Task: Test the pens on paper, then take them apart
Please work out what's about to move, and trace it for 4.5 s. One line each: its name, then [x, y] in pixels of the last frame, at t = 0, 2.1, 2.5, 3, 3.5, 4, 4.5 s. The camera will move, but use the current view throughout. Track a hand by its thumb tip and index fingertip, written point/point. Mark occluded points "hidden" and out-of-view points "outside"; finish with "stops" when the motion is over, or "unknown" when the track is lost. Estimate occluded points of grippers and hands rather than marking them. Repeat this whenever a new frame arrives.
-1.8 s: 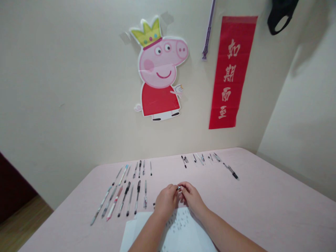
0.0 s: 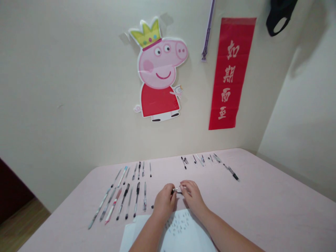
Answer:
small pen tip cone: [180, 188] hidden [186, 187] stops
left hand: [174, 193]/[175, 192] [174, 193]/[176, 193] [174, 191]/[176, 191] [174, 191]/[177, 189] [173, 190]/[176, 183] [173, 191]/[176, 185] [175, 197]/[180, 195]

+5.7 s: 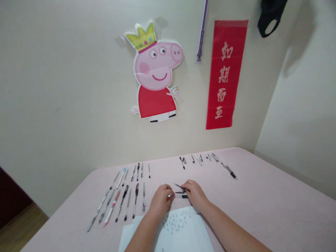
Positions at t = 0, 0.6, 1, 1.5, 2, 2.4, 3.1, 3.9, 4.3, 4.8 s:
clear pen barrel with black grip: [177, 197] [175, 194] hidden hidden hidden hidden hidden [225, 174] stops
thin black ink refill: [179, 186] [178, 193] hidden hidden hidden hidden hidden [219, 170] stops
translucent grey pen body: [144, 197] [144, 197] [144, 197] [144, 197] [144, 197] [144, 197] [144, 197] [144, 197] [144, 197] [152, 189]
left hand: [172, 197]/[176, 198] [170, 196]/[175, 194] [167, 191]/[169, 190] [167, 192]/[169, 191] [168, 193]/[170, 192] [168, 193]/[171, 192] [169, 193]/[171, 193] [167, 194]/[171, 195] [168, 193]/[171, 194] [150, 190]/[152, 186]
right hand: [186, 189]/[180, 189] [181, 197]/[173, 188] [181, 199]/[169, 193] [208, 184]/[197, 175] [223, 178]/[216, 170] [223, 176]/[217, 168] [218, 173]/[212, 167] [171, 214]/[165, 213] stops

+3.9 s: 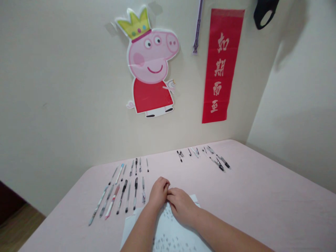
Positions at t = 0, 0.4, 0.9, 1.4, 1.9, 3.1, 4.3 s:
translucent grey pen body: [143, 190] [143, 190] [151, 182] [159, 175] [174, 181] [174, 183] [174, 185]
left hand: [166, 186]/[170, 187] [166, 185]/[170, 186] [149, 183]/[151, 180] [157, 181]/[161, 174] [172, 185]/[170, 175] [174, 185]/[174, 192] [172, 189]/[174, 194]
right hand: [171, 203]/[165, 203] [171, 203]/[164, 202] [172, 203]/[164, 202] [174, 199]/[166, 200] [180, 174]/[179, 177] [179, 177]/[177, 177] [178, 179]/[177, 179]

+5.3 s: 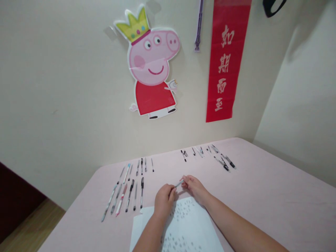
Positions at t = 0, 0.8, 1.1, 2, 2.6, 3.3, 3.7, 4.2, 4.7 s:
translucent grey pen body: [177, 185] [177, 186] [176, 186] [172, 185] [169, 186] [169, 187] [171, 188] [169, 186] [169, 185]
translucent grey pen sleeve: hidden hidden hidden [188, 174] [185, 177] [181, 182] stops
right hand: [183, 177]/[183, 182] [182, 179]/[182, 184] [182, 181]/[183, 184] [189, 171]/[189, 174] [188, 174]/[188, 174] [184, 183]/[181, 177] [185, 179]/[183, 179] [184, 186]/[182, 186] [182, 187]/[176, 183]

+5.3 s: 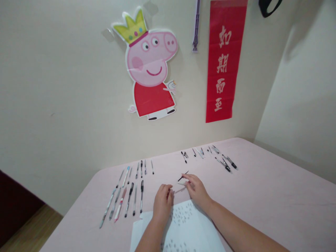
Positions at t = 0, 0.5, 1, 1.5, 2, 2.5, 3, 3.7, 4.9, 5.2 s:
translucent grey pen body: [171, 189] [169, 188] [172, 193] [173, 193] [173, 192] [173, 189] [175, 193] [173, 190] [177, 196] [178, 194]
thin black ink refill: [183, 176] [193, 172] [187, 180] [184, 183] [181, 187] [182, 189] [181, 193] [182, 189] stops
left hand: [171, 191]/[174, 188] [170, 190]/[169, 181] [173, 193]/[174, 192] [172, 195]/[174, 190] [171, 194]/[173, 187] [171, 196]/[177, 192] [176, 197]/[180, 196] [173, 192]/[175, 185] [173, 196]/[177, 189] [173, 196]/[175, 187]
right hand: [187, 183]/[181, 175] [193, 176]/[191, 171] [192, 183]/[184, 181] [187, 185]/[181, 183] [185, 189]/[178, 187] [185, 190]/[181, 191] [183, 193]/[180, 195] [184, 190]/[179, 189] [186, 190]/[178, 180] [186, 186]/[180, 181]

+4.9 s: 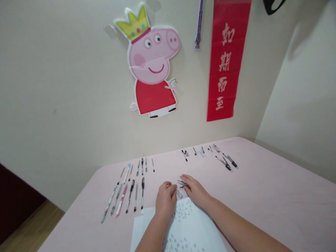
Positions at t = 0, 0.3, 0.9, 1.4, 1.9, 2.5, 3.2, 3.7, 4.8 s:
translucent grey pen body: [178, 193] [178, 191] [178, 190] hidden hidden hidden hidden [175, 155] [175, 155]
translucent grey pen sleeve: [181, 182] [180, 182] [180, 183] hidden hidden hidden hidden [178, 154] [178, 154]
thin black ink refill: [183, 186] [182, 187] [181, 186] hidden hidden hidden hidden [176, 155] [176, 155]
right hand: [187, 187]/[179, 178] [187, 183]/[181, 178] [184, 188]/[179, 187] [180, 198]/[173, 186] [181, 189]/[173, 180] [178, 162]/[173, 156] [176, 158]/[173, 152] [183, 168]/[180, 168] [185, 173]/[183, 175]

